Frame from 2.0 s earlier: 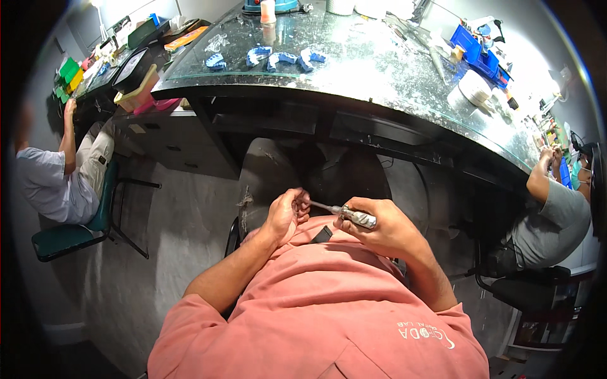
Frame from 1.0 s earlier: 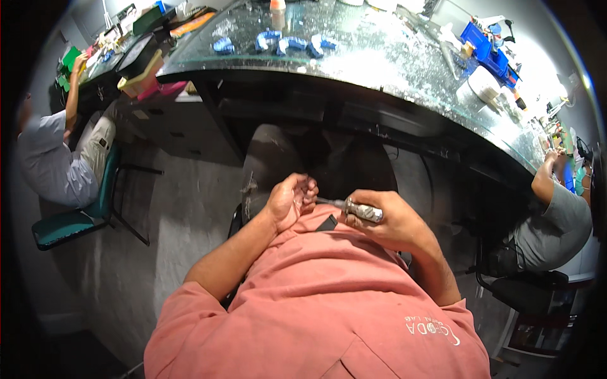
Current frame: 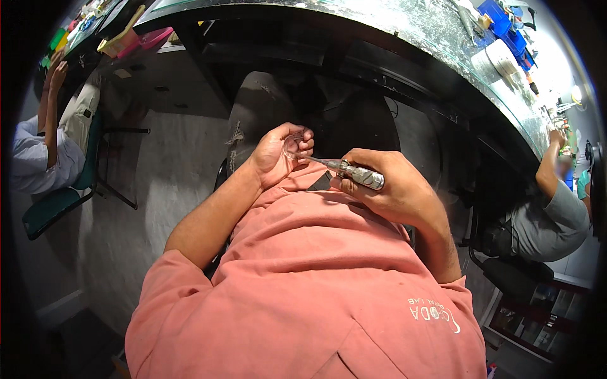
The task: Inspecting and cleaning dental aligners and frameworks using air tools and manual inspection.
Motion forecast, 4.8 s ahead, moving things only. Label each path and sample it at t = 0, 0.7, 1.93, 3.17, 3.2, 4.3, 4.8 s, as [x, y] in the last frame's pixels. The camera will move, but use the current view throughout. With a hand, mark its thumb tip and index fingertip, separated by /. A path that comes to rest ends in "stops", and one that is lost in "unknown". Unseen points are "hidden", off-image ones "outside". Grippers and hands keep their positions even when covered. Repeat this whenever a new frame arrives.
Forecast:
metal air blow gun: [355, 172] [356, 179] [383, 183] [368, 184] [369, 184] [390, 161] [356, 170]
clear dental aligner: outside outside outside outside outside [281, 118] [296, 149]
left hand: [301, 127]/[303, 139] [299, 122]/[297, 140] [293, 108]/[297, 112] outside outside [274, 117]/[295, 106] [311, 131]/[310, 139]
right hand: [340, 188]/[348, 177] [339, 193]/[350, 180] [369, 195]/[372, 180] [357, 200]/[362, 181] [357, 200]/[362, 181] [372, 174]/[369, 156] [341, 187]/[350, 171]

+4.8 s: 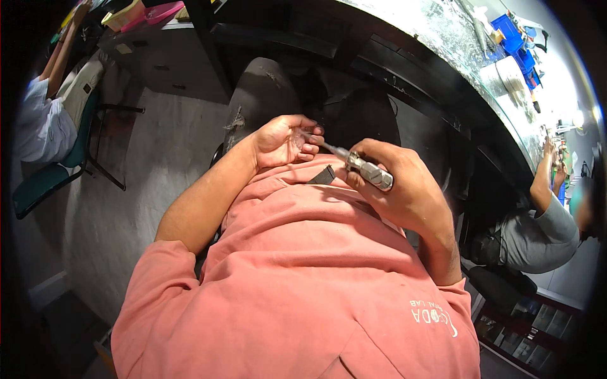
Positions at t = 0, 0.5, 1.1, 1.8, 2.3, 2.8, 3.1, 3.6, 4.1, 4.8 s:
metal air blow gun: [363, 168] [356, 176] [354, 178] [353, 180] [360, 171] [369, 163] stops
left hand: [315, 123]/[314, 131] [318, 128]/[322, 140] [317, 126]/[318, 140] [317, 127]/[315, 140] [319, 120]/[309, 133] [309, 114]/[312, 128] stops
right hand: [346, 183]/[356, 167] [344, 189]/[353, 173] [344, 191]/[349, 171] [346, 193]/[351, 172] [345, 185]/[354, 168] [346, 174]/[358, 167] [346, 173]/[358, 169] stops

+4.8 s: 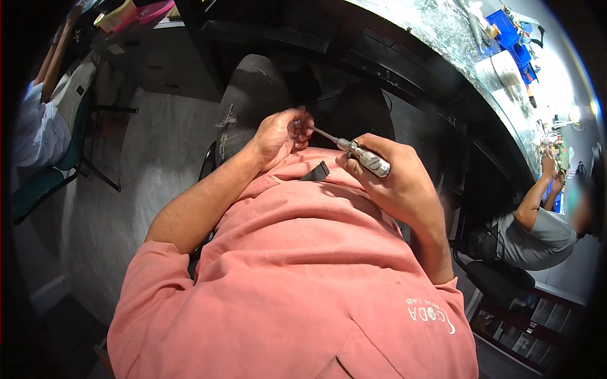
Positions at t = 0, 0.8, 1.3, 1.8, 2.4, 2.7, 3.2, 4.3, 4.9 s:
metal air blow gun: [362, 156] [370, 166] [365, 171] [363, 154] [363, 155] [361, 153] [356, 159] [348, 171] [348, 173]
clear dental aligner: [297, 127] [292, 133] [290, 132] [294, 132] [296, 135] [297, 132] [294, 137] [298, 144] [299, 143]
left hand: [302, 107]/[308, 123] [305, 110]/[293, 124] [306, 111]/[292, 124] [304, 106]/[303, 126] [302, 104]/[308, 124] [301, 104]/[308, 123] [305, 109]/[306, 128] [317, 124]/[314, 135] [316, 124]/[313, 136]
right hand: [341, 166]/[353, 164] [351, 175]/[359, 167] [348, 180]/[355, 170] [338, 165]/[350, 162] [340, 161]/[352, 159] [339, 161]/[350, 161] [337, 168]/[346, 163] [337, 185]/[341, 170] [338, 185]/[340, 168]

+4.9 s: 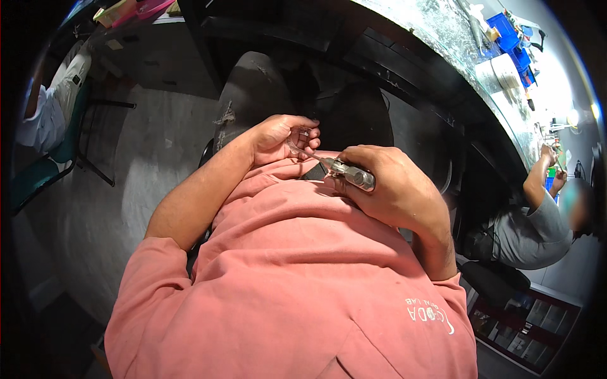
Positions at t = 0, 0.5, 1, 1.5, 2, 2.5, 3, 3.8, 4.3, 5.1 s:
metal air blow gun: [348, 171] [349, 173] [351, 170] [350, 164] [368, 163] [380, 162] [373, 166] [354, 163] [351, 159] [352, 166]
clear dental aligner: [298, 141] [299, 141] [299, 140] [299, 135] [301, 126] [299, 129] [296, 128] [297, 130] [299, 124] hidden
left hand: [315, 123]/[312, 134] [316, 123]/[313, 135] [315, 122]/[313, 135] [313, 113]/[312, 130] [302, 104]/[313, 121] [305, 112]/[313, 123] [298, 99]/[304, 116] [300, 107]/[312, 114] [294, 98]/[312, 115] [396, 6]/outside
right hand: [338, 183]/[340, 167] [340, 185]/[342, 169] [340, 186]/[346, 171] [337, 174]/[346, 161] [348, 173]/[360, 166] [357, 170]/[368, 164] [349, 177]/[361, 168] [338, 175]/[349, 166] [333, 167]/[347, 157] [345, 176]/[348, 161]

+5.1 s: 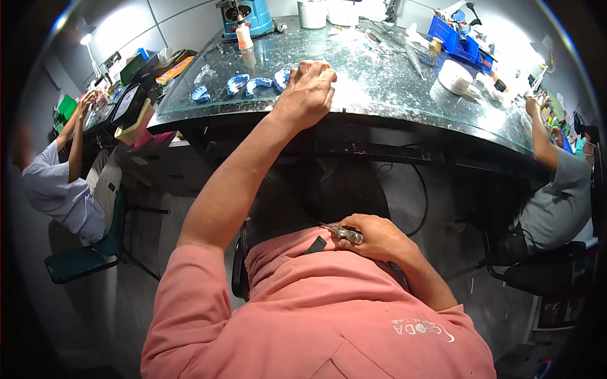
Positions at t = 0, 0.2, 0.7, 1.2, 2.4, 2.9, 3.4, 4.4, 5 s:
clear dental aligner: [205, 72] [205, 72] [207, 70] [173, 61] [292, 210] [292, 210] [289, 210] [294, 208] [294, 207]
left hand: [330, 90]/[334, 80] [332, 84]/[331, 66] [207, 71]/[199, 72] [164, 64]/[170, 63] [296, 192]/[298, 203] [295, 189]/[298, 204] [297, 195]/[293, 208] [291, 187]/[302, 202] [288, 186]/[310, 199]

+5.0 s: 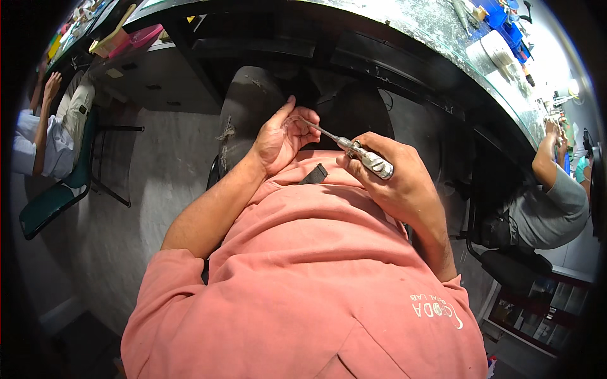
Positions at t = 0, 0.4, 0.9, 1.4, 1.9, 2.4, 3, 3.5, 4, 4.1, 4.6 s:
metal air blow gun: [366, 156] [366, 163] [369, 168] [358, 171] [353, 169] [360, 166] [357, 164] [355, 164] [355, 168] stops
clear dental aligner: [293, 123] [296, 130] [300, 132] [299, 135] [299, 136] [299, 135] [301, 133] [299, 129] [299, 133] [298, 134] [300, 141]
left hand: [289, 97]/[314, 117] [299, 109]/[314, 128] [305, 110]/[319, 129] [303, 105]/[293, 131] [304, 116]/[311, 130] [305, 119]/[320, 132] [306, 119]/[318, 133] [305, 115]/[309, 131] [305, 120]/[307, 132] [305, 122]/[309, 133] [305, 125]/[310, 135]
right hand: [351, 163]/[355, 157] [347, 172]/[358, 165] [349, 177]/[360, 167] [339, 182]/[349, 170] [334, 184]/[345, 170] [341, 176]/[351, 169] [339, 173]/[353, 166] [336, 171]/[349, 158] [337, 175]/[348, 162] [337, 177]/[348, 164] [339, 180]/[349, 164]

